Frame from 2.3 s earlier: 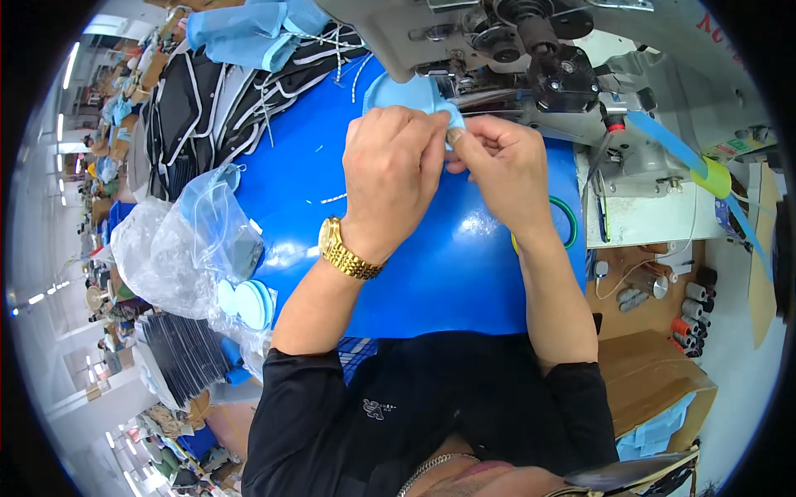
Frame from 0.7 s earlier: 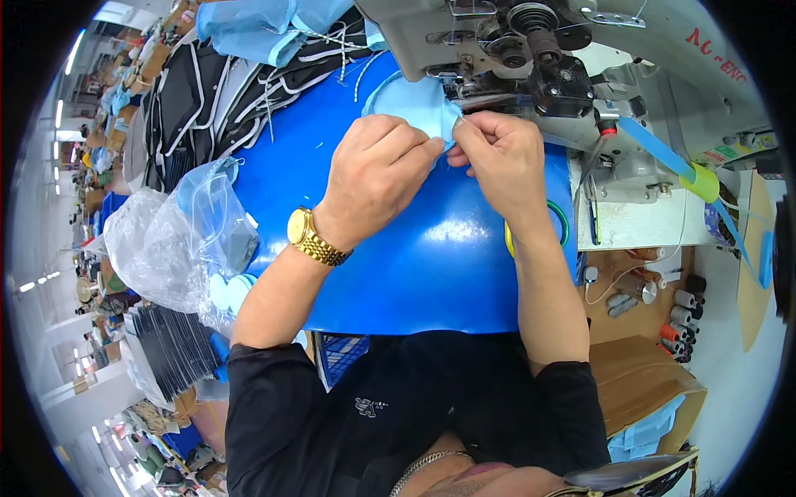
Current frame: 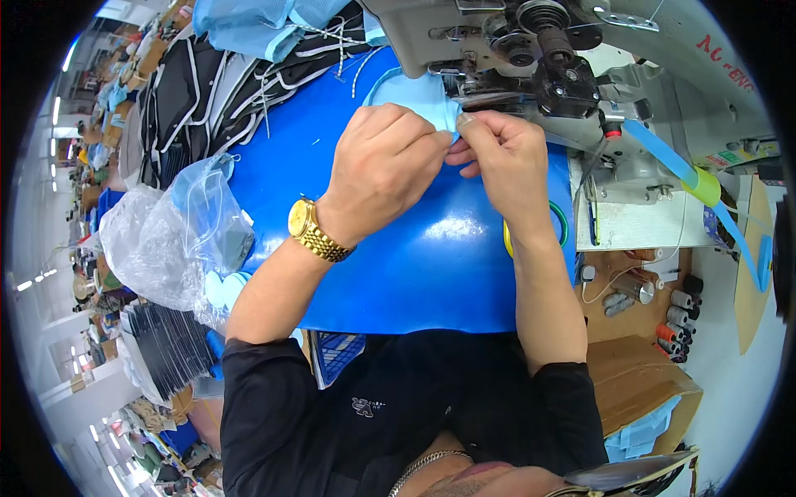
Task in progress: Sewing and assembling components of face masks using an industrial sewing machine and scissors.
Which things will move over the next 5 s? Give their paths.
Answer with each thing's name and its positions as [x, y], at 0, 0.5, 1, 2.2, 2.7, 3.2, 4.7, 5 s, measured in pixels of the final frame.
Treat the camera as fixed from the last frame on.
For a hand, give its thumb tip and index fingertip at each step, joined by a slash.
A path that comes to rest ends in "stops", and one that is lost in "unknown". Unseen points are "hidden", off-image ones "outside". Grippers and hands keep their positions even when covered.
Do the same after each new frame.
light blue mesh drawstring pouch with round base: [415, 99] [415, 102] [422, 94] [410, 93] [417, 94] [407, 88] [399, 96] [406, 93]
left hand: [433, 154]/[444, 143] [429, 149]/[438, 140] [431, 140]/[441, 122] [435, 138]/[440, 119] [432, 134]/[441, 118] [441, 138]/[447, 118] [442, 136]/[450, 129] [456, 134]/[462, 128]
right hand: [461, 120]/[449, 135] [584, 143]/[586, 140] [464, 168]/[463, 139] [449, 155]/[442, 123] [442, 160]/[429, 130] [447, 152]/[434, 124] [718, 219]/[725, 192] unknown

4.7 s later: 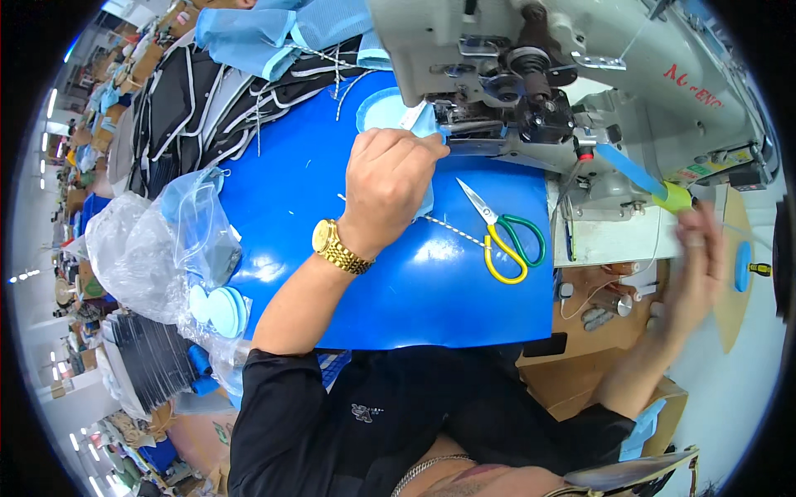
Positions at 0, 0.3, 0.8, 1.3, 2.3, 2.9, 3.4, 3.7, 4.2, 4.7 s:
light blue mesh drawstring pouch with round base: [398, 118] [413, 114] [421, 113] [407, 129] [333, 217] [340, 307] [361, 291] [254, 86] [318, 19] [318, 19]
left hand: [434, 158]/[443, 151] [447, 156]/[454, 151] [451, 155]/[453, 146] [425, 161]/[433, 134] [313, 215]/[312, 196] [260, 280]/[265, 263] [293, 267]/[301, 259] [213, 37]/[219, 38] [386, 88]/[383, 80] [460, 128]/[442, 116]

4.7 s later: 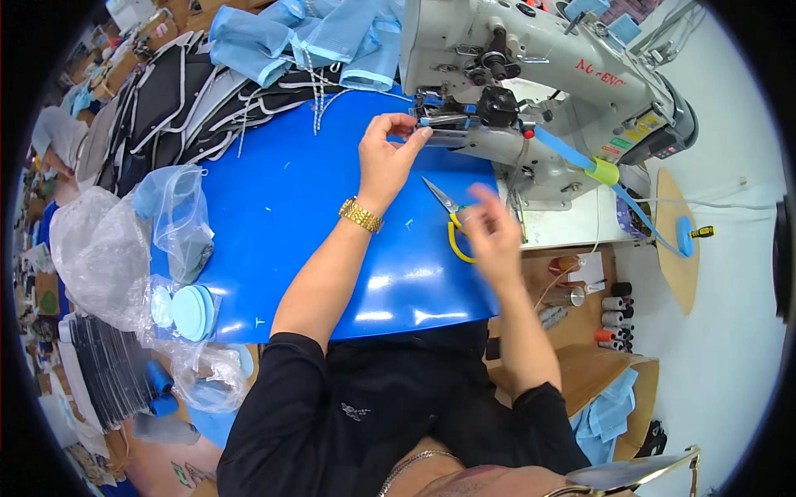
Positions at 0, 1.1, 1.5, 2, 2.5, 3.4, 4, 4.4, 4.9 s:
left hand: [426, 132]/[411, 123] [425, 132]/[417, 131] [419, 132]/[415, 130] [427, 137]/[413, 115] [432, 134]/[415, 115] [429, 131]/[416, 111] [355, 184]/[350, 168] [367, 197]/[361, 182] [363, 193]/[360, 184]
right hand: [466, 214]/[470, 192] [538, 138]/[538, 139] [540, 139]/[539, 140] [530, 223]/[543, 201] [498, 273]/[506, 259] [493, 267]/[502, 251] [467, 252]/[479, 235] [496, 263]/[504, 253] [607, 398]/[609, 393]

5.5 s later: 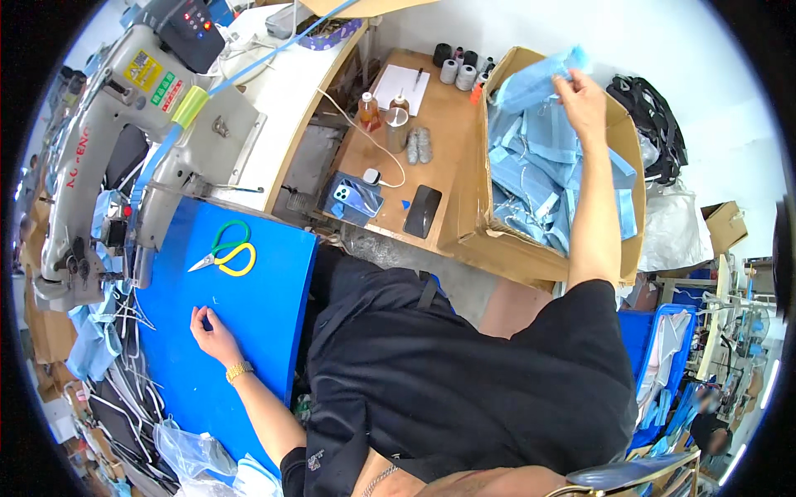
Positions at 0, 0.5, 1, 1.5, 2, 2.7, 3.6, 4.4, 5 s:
light blue mesh drawstring sleeve: [537, 81] [161, 228] [228, 379] [242, 391] [253, 380] [234, 379] [227, 372] [200, 374] [233, 327]
left hand: [207, 313]/[203, 311] [197, 335]/[196, 321] [231, 426]/[223, 422] [224, 381]/[189, 381] [231, 378]/[224, 369] [267, 382]/[255, 384] [203, 378]/[206, 376] [188, 394]/[183, 387] [234, 349]/[243, 346]
right hand: [551, 78]/[554, 81] [205, 211]/[237, 213] [233, 344]/[220, 339] [225, 368]/[207, 355] [236, 362]/[226, 357] [242, 349]/[238, 356] [236, 358]/[223, 351] [225, 348]/[204, 349] [271, 331]/[260, 328]

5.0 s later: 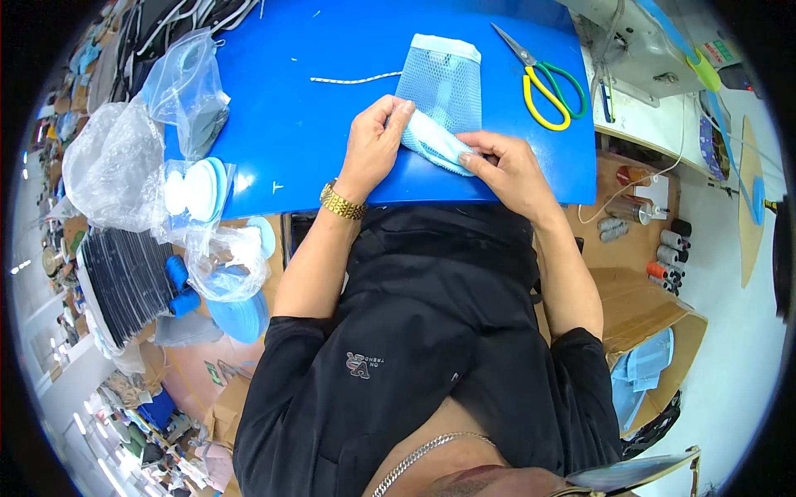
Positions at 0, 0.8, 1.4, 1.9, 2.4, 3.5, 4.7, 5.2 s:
light blue mesh drawstring sleeve: [440, 102] [446, 86] [444, 91] [444, 91] [444, 91] [412, 58] [408, 84] [396, 86]
round light blue fabric piece: [201, 189] [206, 186] [214, 185] [208, 186] [208, 183] [391, 107] [389, 161] [388, 176]
left hand: [410, 109]/[412, 118] [202, 185]/[191, 187] [198, 187]/[196, 194] [181, 190]/[182, 189] [179, 184]/[181, 187] [422, 166]/[405, 125] [391, 139]/[388, 132] [389, 138]/[374, 136]
right hand: [462, 160]/[456, 142] [457, 133]/[456, 126] [456, 136]/[457, 128] [456, 138]/[457, 128] [455, 137]/[456, 129] [424, 133]/[431, 145] [432, 156]/[433, 148] [417, 158]/[429, 154]

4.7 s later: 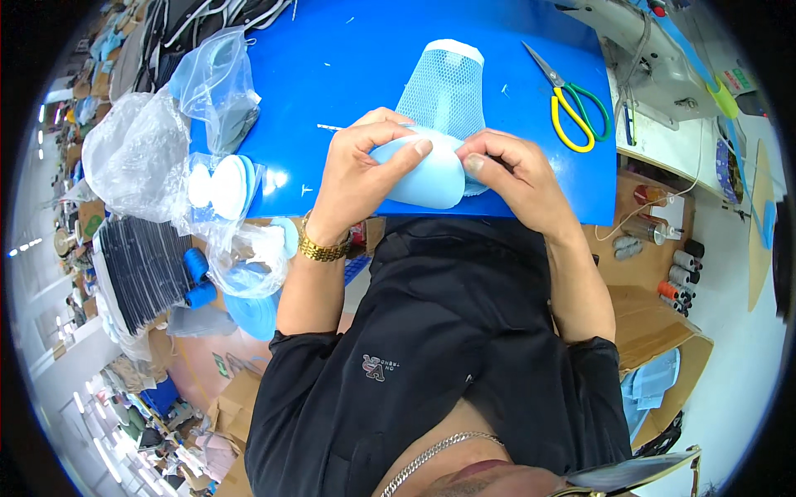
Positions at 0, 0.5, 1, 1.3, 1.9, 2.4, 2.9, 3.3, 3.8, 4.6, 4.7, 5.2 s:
light blue mesh drawstring sleeve: [445, 97] [434, 99] [434, 101] [438, 101] [443, 107] [427, 93] [372, 173] [367, 173] [373, 176] stops
round light blue fabric piece: [425, 171] [424, 186] [428, 194] [428, 200] [422, 196] [439, 180] [350, 197] [348, 196] [350, 196] [348, 197] [353, 192] [326, 185]
left hand: [426, 150]/[423, 143] [425, 149]/[410, 145] [427, 153]/[409, 145] [433, 159]/[418, 131] [412, 149]/[411, 137] [416, 130]/[414, 117] [327, 169]/[324, 155] [320, 169]/[316, 153] [326, 169]/[322, 153] [300, 180]/[309, 162] [301, 173]/[310, 155] [306, 128]/[314, 116]
right hand: [464, 169]/[466, 161] [451, 171]/[462, 167] [451, 171]/[462, 167] [451, 173]/[449, 161] [451, 169]/[452, 167] [466, 134]/[468, 135] [342, 150]/[358, 151] [337, 152]/[349, 151] [339, 153]/[346, 149] [342, 150]/[349, 146] [347, 147]/[352, 143] [346, 142]/[351, 142]

